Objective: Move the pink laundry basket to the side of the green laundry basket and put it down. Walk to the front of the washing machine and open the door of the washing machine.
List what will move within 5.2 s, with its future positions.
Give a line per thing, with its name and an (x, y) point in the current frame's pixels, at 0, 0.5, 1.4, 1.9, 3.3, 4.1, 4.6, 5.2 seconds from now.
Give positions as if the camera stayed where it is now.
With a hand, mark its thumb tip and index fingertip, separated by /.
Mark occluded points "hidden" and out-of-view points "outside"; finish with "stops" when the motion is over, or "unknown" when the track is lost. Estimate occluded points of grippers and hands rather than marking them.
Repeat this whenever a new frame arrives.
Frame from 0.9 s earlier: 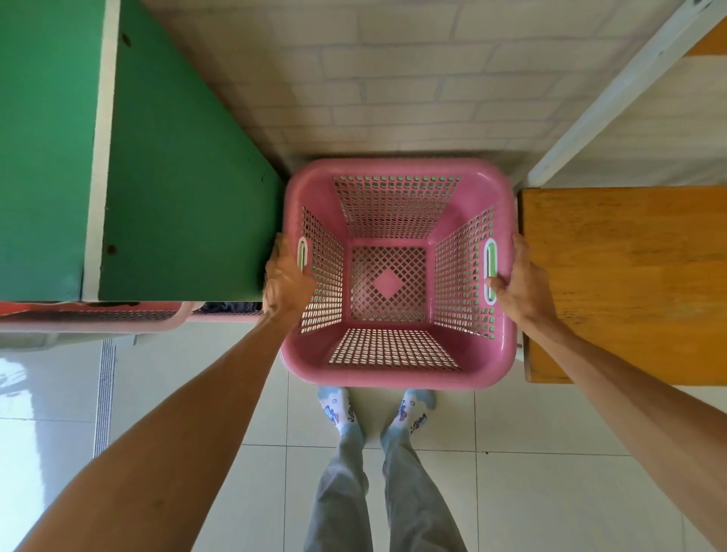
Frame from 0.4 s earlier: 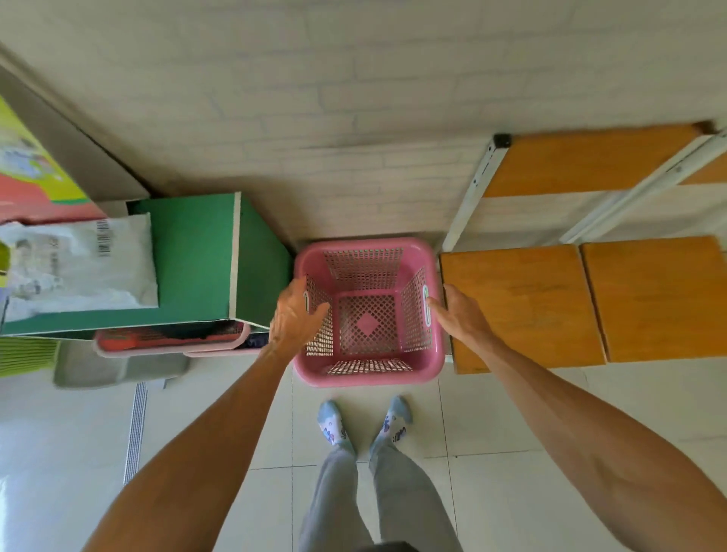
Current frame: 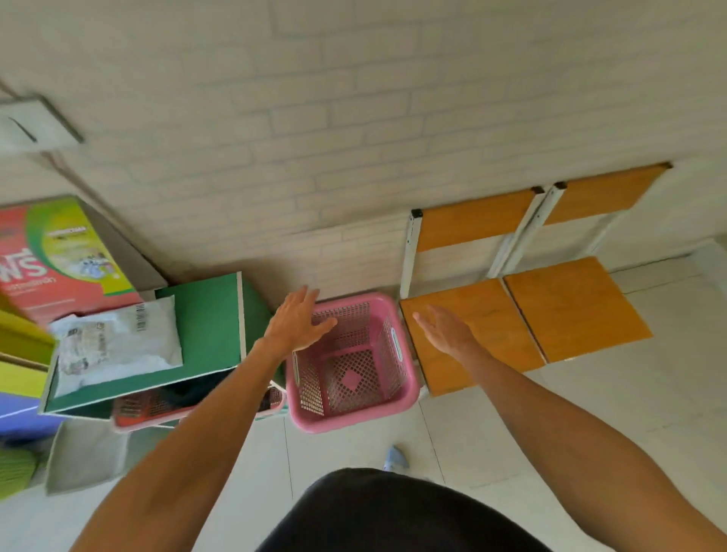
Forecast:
left hand: (336, 319)/(316, 288) (439, 338)/(434, 291) outside outside outside outside outside outside
right hand: (416, 312)/(429, 308) (568, 381)/(580, 382) outside outside outside outside outside outside

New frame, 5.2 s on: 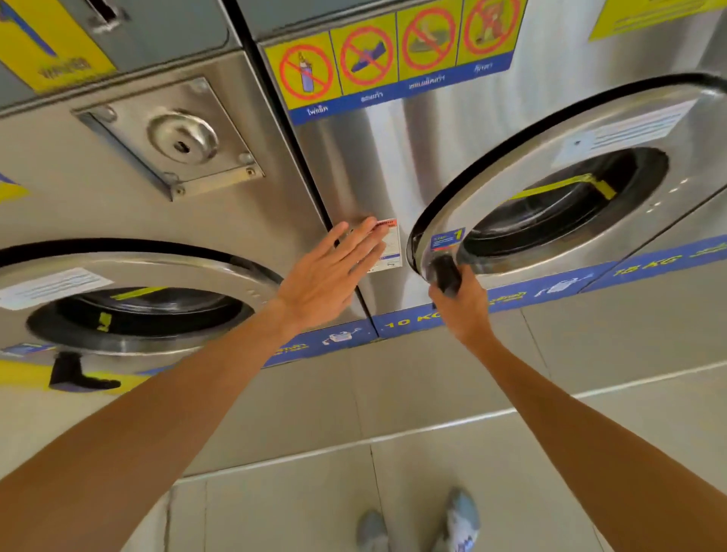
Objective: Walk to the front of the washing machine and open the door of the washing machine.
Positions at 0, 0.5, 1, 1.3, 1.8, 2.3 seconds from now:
round steel washing machine door: (568, 196) (589, 210) (623, 265) (643, 279) (662, 288) (663, 287)
left hand: (348, 278)/(377, 236) (345, 277)/(378, 233) (353, 292)/(379, 236) (379, 311)/(382, 238) (408, 316)/(392, 237) (429, 345)/(404, 259)
right hand: (432, 290)/(444, 281) (460, 323)/(467, 310) (547, 400)/(555, 403) (590, 426)/(595, 421) (627, 442)/(634, 437) (644, 503)/(659, 451)

